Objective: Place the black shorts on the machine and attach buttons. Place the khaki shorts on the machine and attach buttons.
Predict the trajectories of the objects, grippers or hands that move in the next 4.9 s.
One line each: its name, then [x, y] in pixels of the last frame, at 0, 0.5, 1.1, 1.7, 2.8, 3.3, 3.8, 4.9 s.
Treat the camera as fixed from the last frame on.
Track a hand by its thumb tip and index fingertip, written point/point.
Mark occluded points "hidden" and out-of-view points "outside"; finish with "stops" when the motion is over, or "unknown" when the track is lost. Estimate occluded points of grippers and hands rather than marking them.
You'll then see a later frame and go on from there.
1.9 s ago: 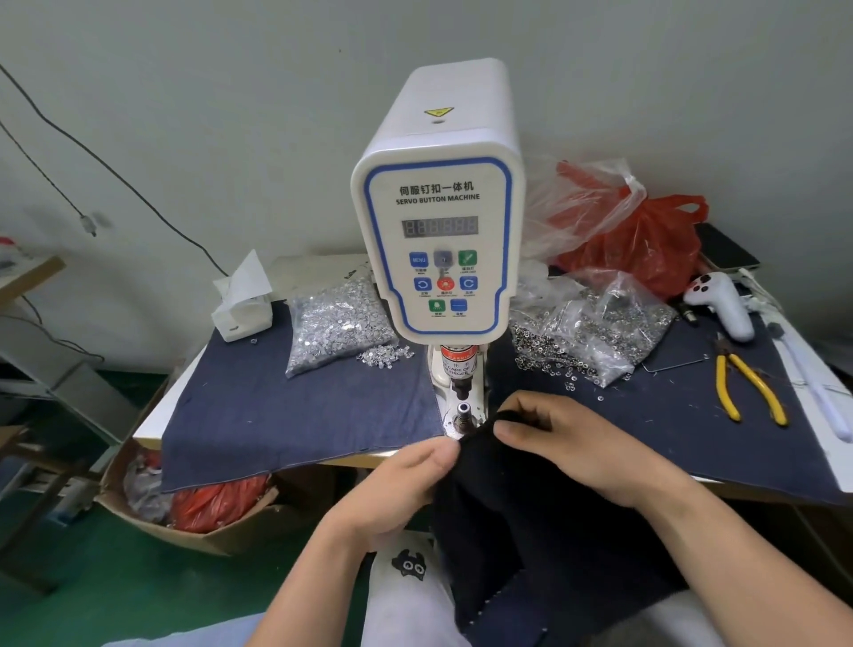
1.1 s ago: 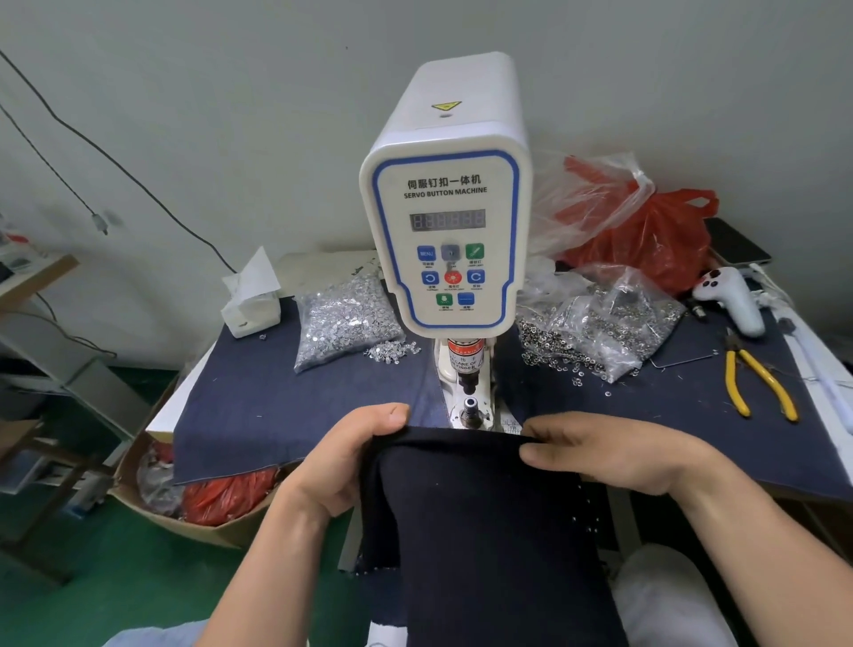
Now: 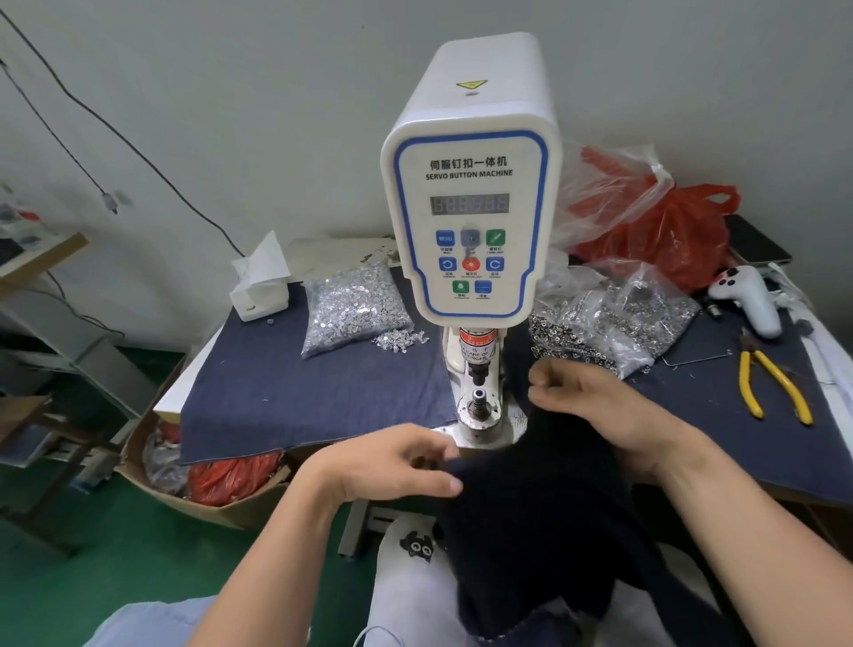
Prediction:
black shorts: [546, 527] [536, 514] [496, 507] [509, 529] [709, 567] outside outside hidden
left hand: [463, 481]/[454, 482] [462, 488]/[457, 483] [388, 430]/[414, 409] [348, 519]/[329, 513] [542, 438]/[581, 446] unknown
right hand: [523, 397]/[542, 393] [562, 404]/[546, 422] [576, 432]/[566, 432] [595, 493]/[572, 446] outside/[827, 486] unknown

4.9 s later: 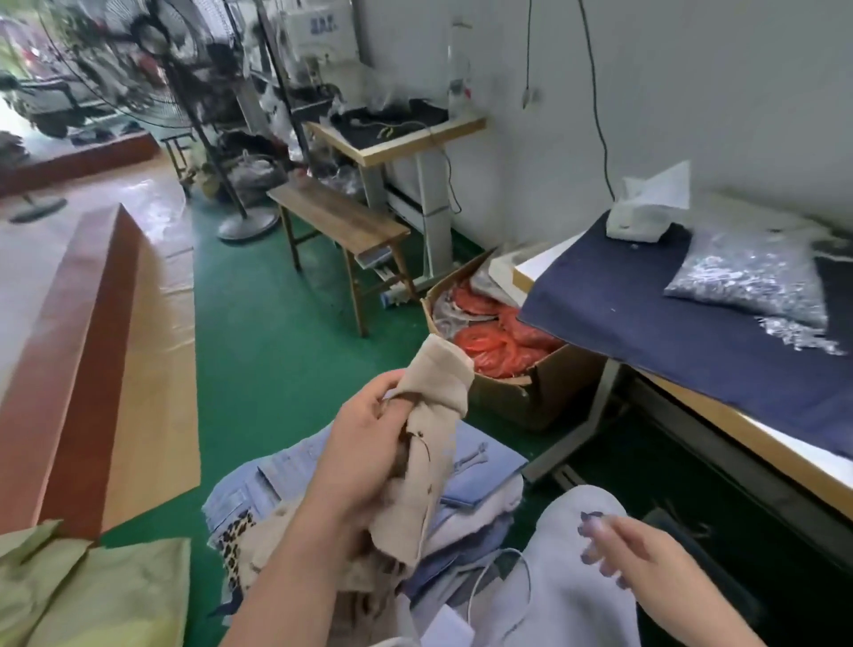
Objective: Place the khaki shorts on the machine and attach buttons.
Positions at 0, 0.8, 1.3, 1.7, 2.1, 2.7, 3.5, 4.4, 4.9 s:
khaki shorts: [407, 480] outside outside [850, 555] outside outside outside [733, 477] [720, 481]
left hand: [405, 393]/[431, 380] [843, 495]/[762, 339] [817, 349]/[828, 378] [783, 326]/[803, 363] [740, 311]/[737, 350] outside outside [814, 327]/[797, 333] [786, 338]/[783, 315]
right hand: [589, 525]/[578, 545] outside outside outside outside outside outside outside outside

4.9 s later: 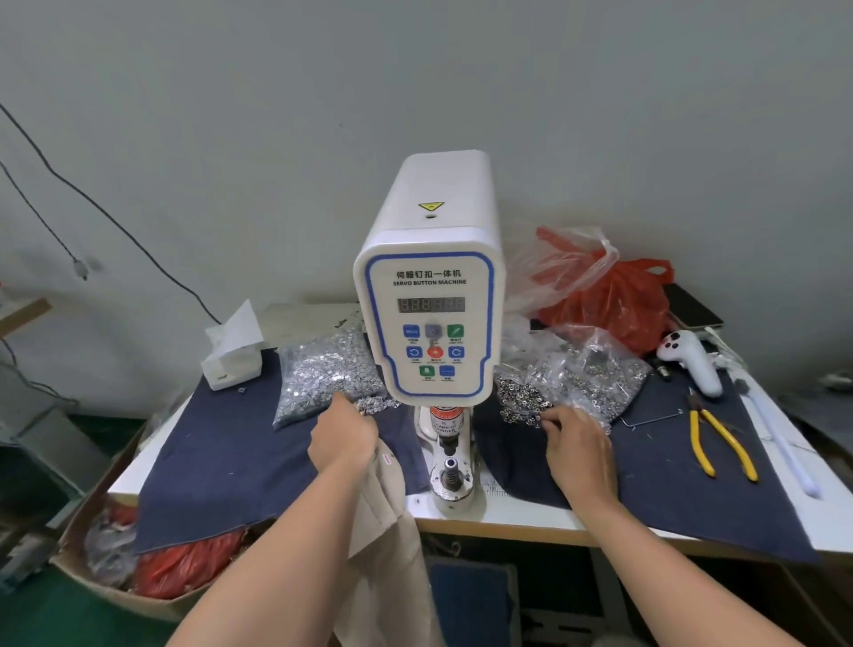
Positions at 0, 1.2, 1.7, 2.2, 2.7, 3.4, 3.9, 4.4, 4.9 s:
khaki shorts: [386, 567] [388, 573] [382, 590] [399, 602] [405, 603] [412, 602] [428, 598] stops
left hand: [362, 419]/[355, 400] [367, 428]/[366, 419] [370, 440]/[372, 431] [398, 461]/[401, 454] [422, 451]/[430, 457] [444, 457]/[446, 463] [445, 453]/[421, 462] [449, 453]/[431, 450] [437, 453]/[435, 456]
right hand: [550, 424]/[547, 419] [548, 428]/[546, 421] [453, 455]/[455, 466] [451, 452]/[449, 460] [455, 457]/[452, 461] [536, 439]/[521, 445] [535, 441]/[523, 447] [534, 442]/[526, 455] [525, 447]/[519, 461]

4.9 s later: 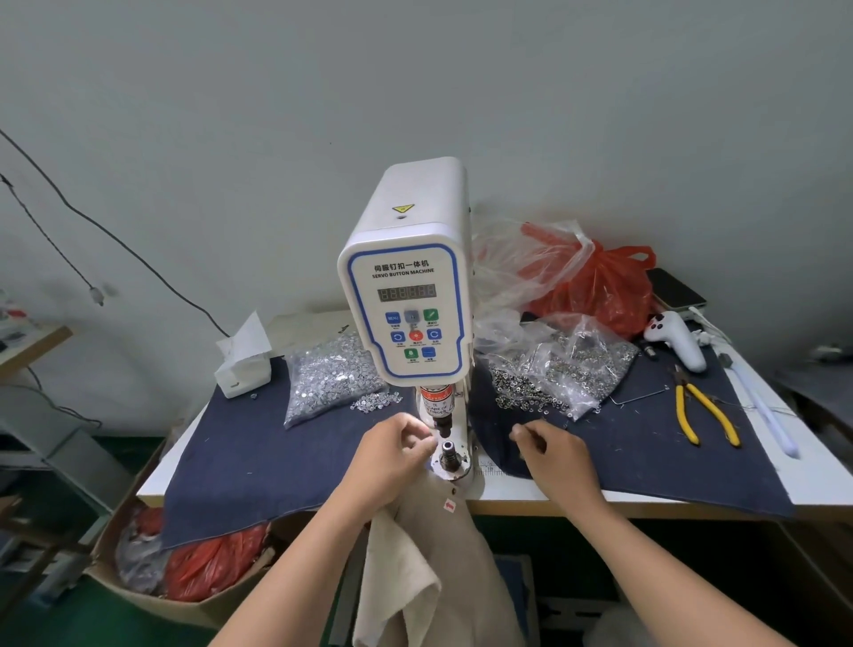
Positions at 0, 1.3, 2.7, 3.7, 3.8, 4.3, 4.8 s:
khaki shorts: [433, 567] [472, 531] [468, 533] [464, 539] [461, 544] [449, 566] [374, 535]
left hand: [433, 436]/[432, 439] [423, 439]/[424, 463] [416, 440]/[422, 466] [417, 445]/[419, 470] [416, 454]/[418, 475] [426, 494]/[405, 505] [353, 404]/[354, 406]
right hand: [518, 427]/[512, 441] [468, 441]/[484, 459] [476, 436]/[479, 457] [474, 446]/[469, 463] [468, 455]/[466, 470] [444, 499]/[451, 507] [526, 409]/[535, 407]

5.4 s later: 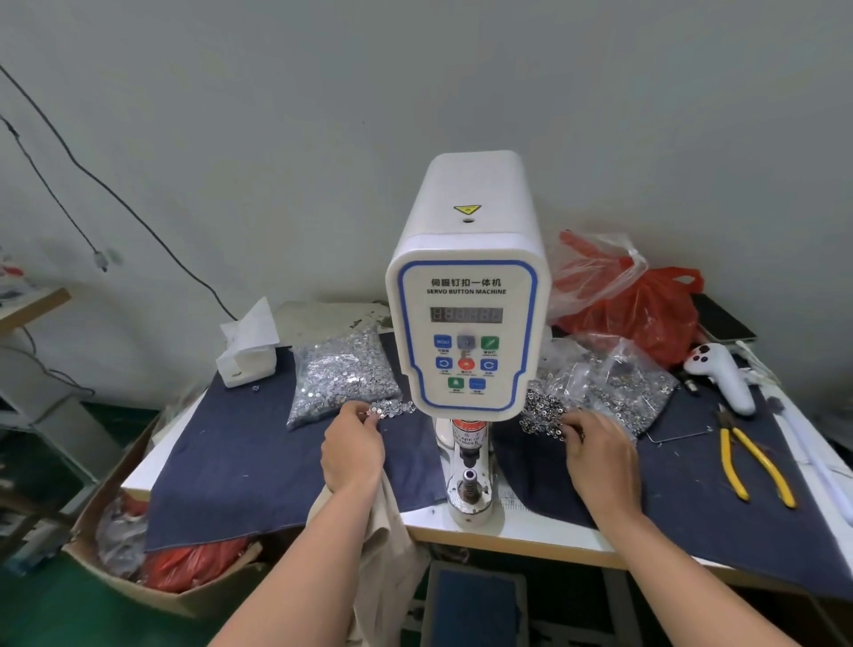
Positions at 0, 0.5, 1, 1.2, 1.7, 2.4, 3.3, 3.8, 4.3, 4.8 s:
khaki shorts: [380, 560] [371, 581] [389, 599] [409, 608] [435, 621] [439, 612] [447, 614] outside outside [496, 587]
left hand: [367, 412]/[368, 407] [364, 417]/[368, 419] [390, 452]/[399, 461] [409, 455]/[421, 471] [435, 459]/[443, 467] [466, 462]/[461, 465] [458, 457]/[456, 469] [446, 476]/[450, 500] [453, 496]/[433, 533] [438, 461]/[436, 499]
right hand: [571, 432]/[568, 424] [524, 420]/[533, 431] [474, 460]/[472, 469] [473, 460]/[471, 470] [473, 461]/[467, 475] [549, 449]/[533, 465] [546, 457]/[532, 471] [462, 562]/[470, 554] [492, 552]/[486, 542] [492, 475]/[514, 509]

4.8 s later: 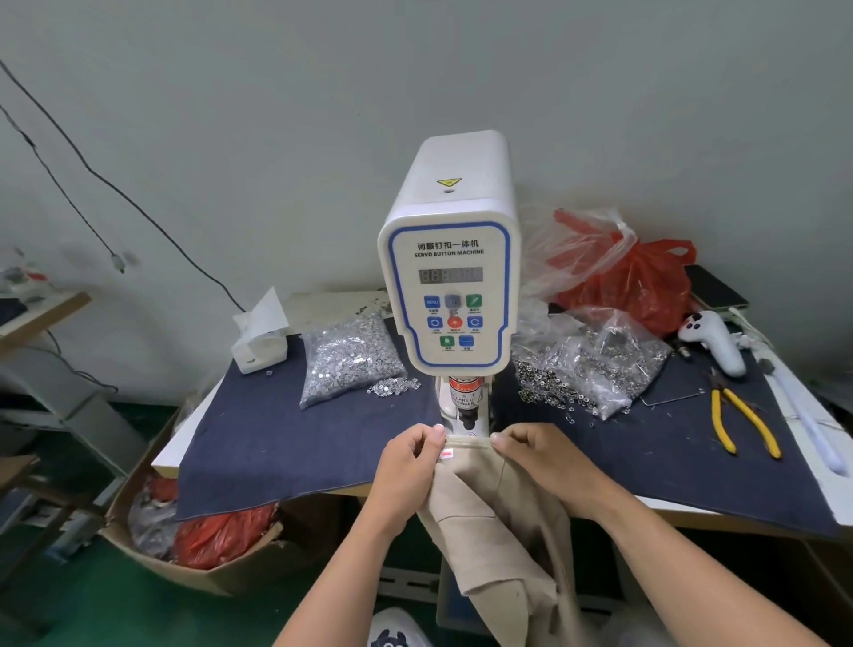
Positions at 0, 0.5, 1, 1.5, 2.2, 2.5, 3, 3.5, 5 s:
khaki shorts: [496, 534] [493, 530] [493, 533] [494, 536] [495, 531] [495, 529] [494, 532] [475, 564] [467, 580]
left hand: [440, 425]/[439, 458] [438, 424]/[433, 460] [437, 420]/[438, 457] [439, 420]/[431, 461] [437, 423]/[434, 462] [438, 423]/[432, 463] [439, 424]/[434, 464] [451, 472]/[433, 493] [470, 498]/[475, 477]
right hand: [490, 435]/[510, 464] [491, 433]/[493, 452] [488, 444]/[489, 448] [490, 428]/[500, 453] [492, 429]/[500, 456] [492, 430]/[502, 458] [501, 443]/[488, 449] [478, 508]/[471, 487] [491, 506]/[505, 498]

